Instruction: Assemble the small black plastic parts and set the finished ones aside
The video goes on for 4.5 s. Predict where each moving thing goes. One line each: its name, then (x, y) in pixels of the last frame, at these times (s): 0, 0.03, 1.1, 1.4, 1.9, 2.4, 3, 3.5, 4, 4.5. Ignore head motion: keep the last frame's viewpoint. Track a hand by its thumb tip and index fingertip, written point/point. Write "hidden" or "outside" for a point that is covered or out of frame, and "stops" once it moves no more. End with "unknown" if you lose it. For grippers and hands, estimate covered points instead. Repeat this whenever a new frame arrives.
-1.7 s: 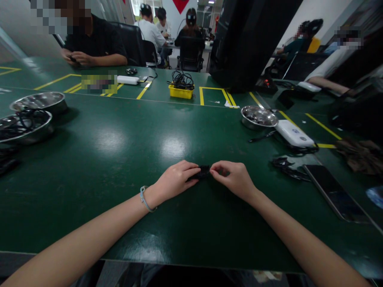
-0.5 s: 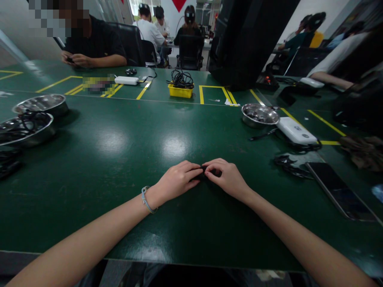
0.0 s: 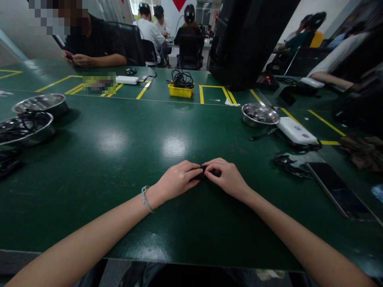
black plastic part: (203, 171) (203, 171) (200, 170) (181, 162) (139, 154) (110, 146) stops
black plastic part: (284, 160) (284, 160) (284, 160) (284, 160) (284, 160) (255, 159) (221, 158) (200, 162) stops
left hand: (199, 180)/(204, 173) (199, 180)/(204, 173) (196, 178)/(201, 170) (176, 169)/(181, 162) (134, 165)/(138, 155) (112, 150)/(111, 143) (186, 169)/(189, 152) (194, 167)/(198, 157) (198, 165)/(201, 154) (197, 166)/(202, 153)
right hand: (207, 173)/(206, 176) (207, 173)/(206, 176) (205, 175)/(202, 173) (184, 163)/(182, 165) (164, 165)/(161, 158) (268, 162)/(270, 155) (223, 163)/(216, 155) (207, 166)/(204, 154) (204, 168)/(201, 158) (208, 169)/(204, 161)

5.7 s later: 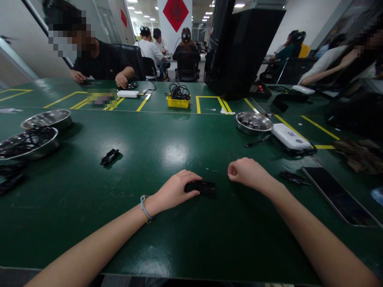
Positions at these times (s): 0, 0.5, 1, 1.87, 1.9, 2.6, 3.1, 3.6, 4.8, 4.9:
right hand: (231, 175)/(231, 177) (207, 182)/(207, 184) (203, 187)/(203, 189) (202, 188)/(201, 190) (202, 188)/(201, 190) (217, 170)/(216, 171) (213, 182)/(212, 184) (204, 186)/(203, 189) (210, 168)/(209, 168) (209, 167)/(208, 166)

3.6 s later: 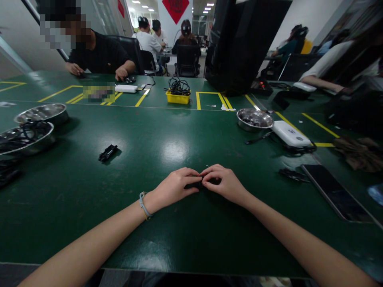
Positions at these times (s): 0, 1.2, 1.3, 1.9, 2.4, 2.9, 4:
right hand: (204, 183)/(203, 185) (211, 165)/(209, 165) (209, 164)/(208, 162) (212, 173)/(212, 173) (206, 180)/(205, 182) (205, 180)/(203, 182) (206, 184)/(201, 180)

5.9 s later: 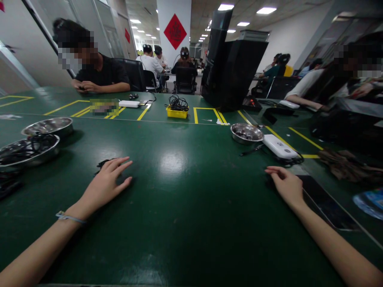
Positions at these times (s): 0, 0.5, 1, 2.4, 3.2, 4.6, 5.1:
black plastic part: (275, 179) (198, 188) (196, 184) (200, 183) (193, 180) (197, 188) (197, 189)
left hand: (132, 177)/(133, 162) (200, 197)/(203, 178) (192, 191)/(198, 178) (195, 188)/(200, 174) (192, 185)/(193, 174) (194, 195)/(199, 183) (197, 197)/(199, 186)
right hand: (273, 172)/(267, 169) (202, 173)/(195, 169) (201, 176)/(197, 166) (205, 191)/(200, 180) (206, 193)/(205, 184) (210, 185)/(210, 187) (200, 188)/(199, 189)

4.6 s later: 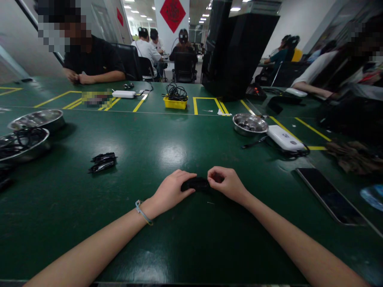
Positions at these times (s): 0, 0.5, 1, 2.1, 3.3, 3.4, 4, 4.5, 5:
left hand: (192, 190)/(198, 177) (196, 192)/(198, 181) (195, 192)/(202, 180) (194, 191)/(201, 182) (196, 192)/(203, 183) (196, 192)/(203, 183) (195, 191)/(201, 183) stops
right hand: (210, 180)/(209, 181) (200, 183)/(198, 184) (199, 187)/(198, 188) (213, 207)/(212, 204) (203, 187)/(201, 188) (203, 187)/(201, 189) (203, 185)/(201, 186) (210, 190)/(209, 193) (203, 180)/(201, 182)

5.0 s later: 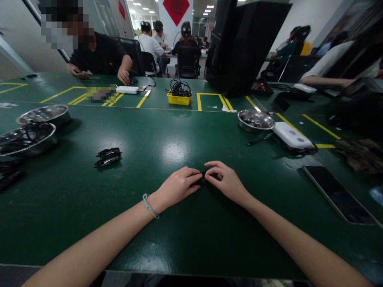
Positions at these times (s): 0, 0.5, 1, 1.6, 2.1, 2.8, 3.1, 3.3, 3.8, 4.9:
black plastic part: (108, 152) (108, 152) (108, 152) (108, 152) (108, 152) (141, 150) (195, 167) (204, 170) (210, 168) (199, 182)
black plastic part: (203, 177) (203, 177) (202, 180) (185, 176) (112, 177) (107, 176) stops
left hand: (199, 186)/(204, 177) (199, 186)/(203, 177) (198, 185)/(202, 176) (180, 184)/(186, 175) (104, 189)/(112, 176) (147, 161)/(145, 149) (198, 187)/(198, 166) (197, 175)/(206, 171) (206, 168)/(212, 162) (195, 188)/(203, 178)
right hand: (208, 176)/(206, 179) (207, 177)/(205, 180) (207, 183)/(205, 179) (191, 180)/(187, 178) (133, 188)/(124, 179) (199, 185)/(190, 185) (205, 175)/(203, 160) (207, 176)/(205, 166) (207, 174)/(206, 159) (219, 173)/(218, 174)

